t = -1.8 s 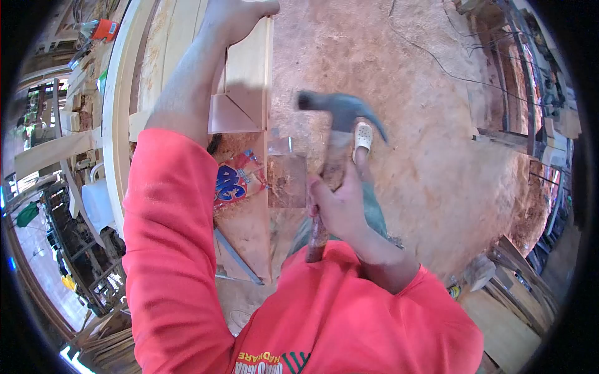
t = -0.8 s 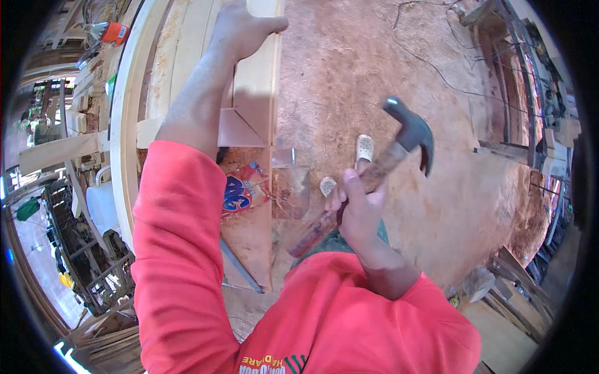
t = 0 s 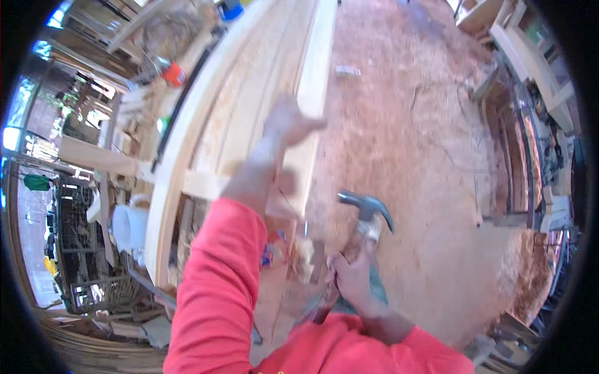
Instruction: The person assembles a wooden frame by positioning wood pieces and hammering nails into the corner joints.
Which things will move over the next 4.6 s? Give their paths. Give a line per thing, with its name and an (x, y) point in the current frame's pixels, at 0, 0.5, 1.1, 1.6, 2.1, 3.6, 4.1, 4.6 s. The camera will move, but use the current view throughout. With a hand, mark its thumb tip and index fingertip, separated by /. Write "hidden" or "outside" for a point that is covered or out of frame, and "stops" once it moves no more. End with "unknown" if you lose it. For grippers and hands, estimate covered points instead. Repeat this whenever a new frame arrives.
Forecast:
claw hammer with wooden handle: (357, 241) (364, 236) (455, 198) (461, 126) (428, 51) outside outside outside
left hand: (322, 123)/(296, 101) (322, 121)/(293, 100) (321, 118)/(293, 100) (307, 102)/(289, 102) (352, 38)/(342, 40) outside outside outside
right hand: (335, 250)/(342, 241) (329, 251)/(338, 243) (441, 204)/(445, 204) (451, 135)/(455, 137) (426, 57)/(421, 49) outside outside outside

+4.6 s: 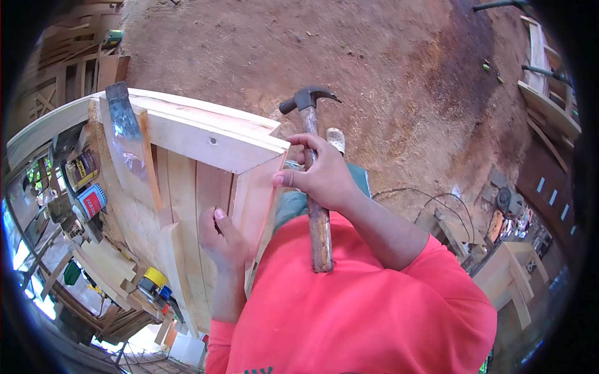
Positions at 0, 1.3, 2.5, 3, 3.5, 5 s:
claw hammer with wooden handle: (313, 154) (359, 221) (349, 214) (355, 214) (337, 207) (365, 214)
left hand: (217, 212)/(215, 209) (259, 234)/(260, 229) (301, 160)/(300, 148) (277, 177)/(294, 133) (259, 190)/(279, 139) (260, 190)/(274, 138)
right hand: (272, 182)/(291, 143) (343, 226)/(357, 205) (323, 240)/(324, 228) (320, 243)/(324, 232) (317, 232)/(321, 227) (335, 229)/(338, 226)

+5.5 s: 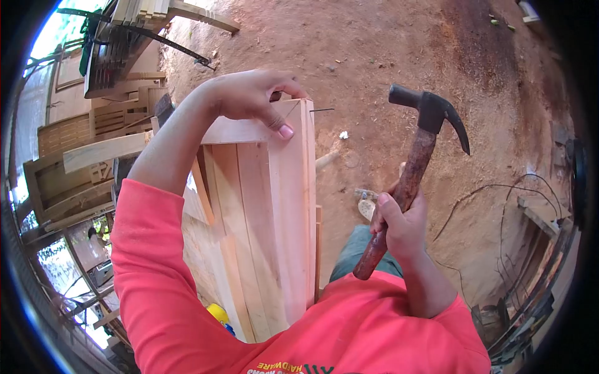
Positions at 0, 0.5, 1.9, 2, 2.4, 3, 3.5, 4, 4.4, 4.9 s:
claw hammer with wooden handle: (415, 164) (406, 161) (368, 168) (432, 166) (453, 179) (396, 151) (438, 172) (354, 170) (384, 171) (497, 294)
left hand: (286, 141)/(301, 102) (288, 139)/(301, 101) (295, 151)/(304, 105) (294, 150)/(302, 104) (297, 149)/(303, 100) (297, 143)/(282, 100) (295, 142)/(282, 105) (294, 140)/(284, 103) (293, 132)/(281, 104) (248, 99)/(243, 101)
right hand: (381, 195)/(388, 190) (373, 194)/(379, 191) (358, 203)/(362, 202) (382, 193)/(385, 194) (387, 191)/(390, 189) (363, 183)/(368, 185) (373, 191)/(374, 185) (347, 190)/(351, 191) (353, 198)/(359, 197) (469, 299)/(473, 301)

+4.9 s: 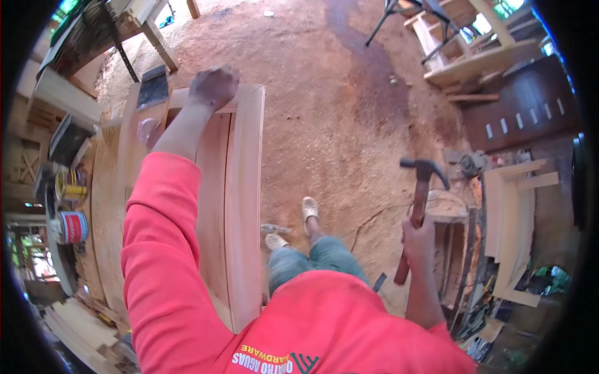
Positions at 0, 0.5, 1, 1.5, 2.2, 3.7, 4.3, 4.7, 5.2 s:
claw hammer with wooden handle: (419, 204) (369, 300) (367, 365) outside outside outside outside outside outside
left hand: (240, 75)/(231, 79) (187, 359)/(179, 351) outside outside outside stops
right hand: (400, 219)/(405, 222) (360, 316)/(364, 311) (363, 368)/(368, 366) outside outside outside outside outside outside

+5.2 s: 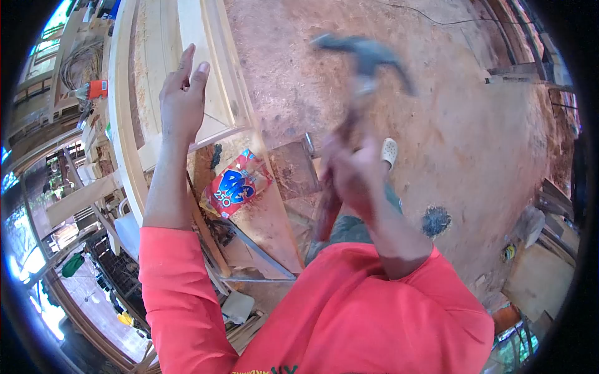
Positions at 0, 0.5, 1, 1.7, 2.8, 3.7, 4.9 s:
claw hammer with wooden handle: (354, 117) (298, 139) (288, 149) (356, 133) outside hidden hidden
left hand: (206, 65)/(190, 49) (204, 65)/(188, 48) (204, 64)/(188, 46) (160, 82)/(149, 78) outside unknown
right hand: (327, 136)/(331, 133) (289, 159)/(296, 150) (287, 168)/(293, 147) (352, 153)/(357, 142) outside unknown

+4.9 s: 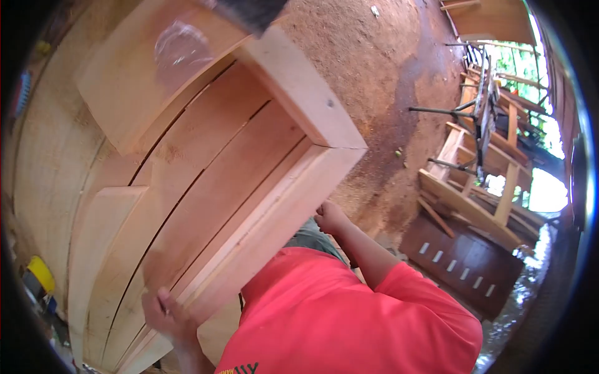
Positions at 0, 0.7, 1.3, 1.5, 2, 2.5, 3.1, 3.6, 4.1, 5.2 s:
claw hammer with wooden handle: hidden (341, 209) (374, 194) (373, 204) (367, 213) (343, 215) (343, 214) (344, 211) (404, 194) (395, 132)
left hand: (161, 290)/(166, 298) (287, 158)/(272, 146) (296, 153)/(280, 137) (331, 179)/(328, 131) (331, 184)/(342, 127) (333, 184)/(338, 126) (333, 183)/(338, 127) (338, 183)/(350, 135) (414, 212)/(395, 184) (363, 119)/(352, 123)
right hand: (317, 215)/(318, 208) (334, 215)/(337, 213) (369, 196)/(363, 204) (368, 207)/(356, 216) (364, 213)/(351, 215) (339, 210)/(328, 201) (335, 214)/(327, 207) (337, 219)/(338, 202) (388, 215)/(390, 210) (401, 143)/(385, 114)

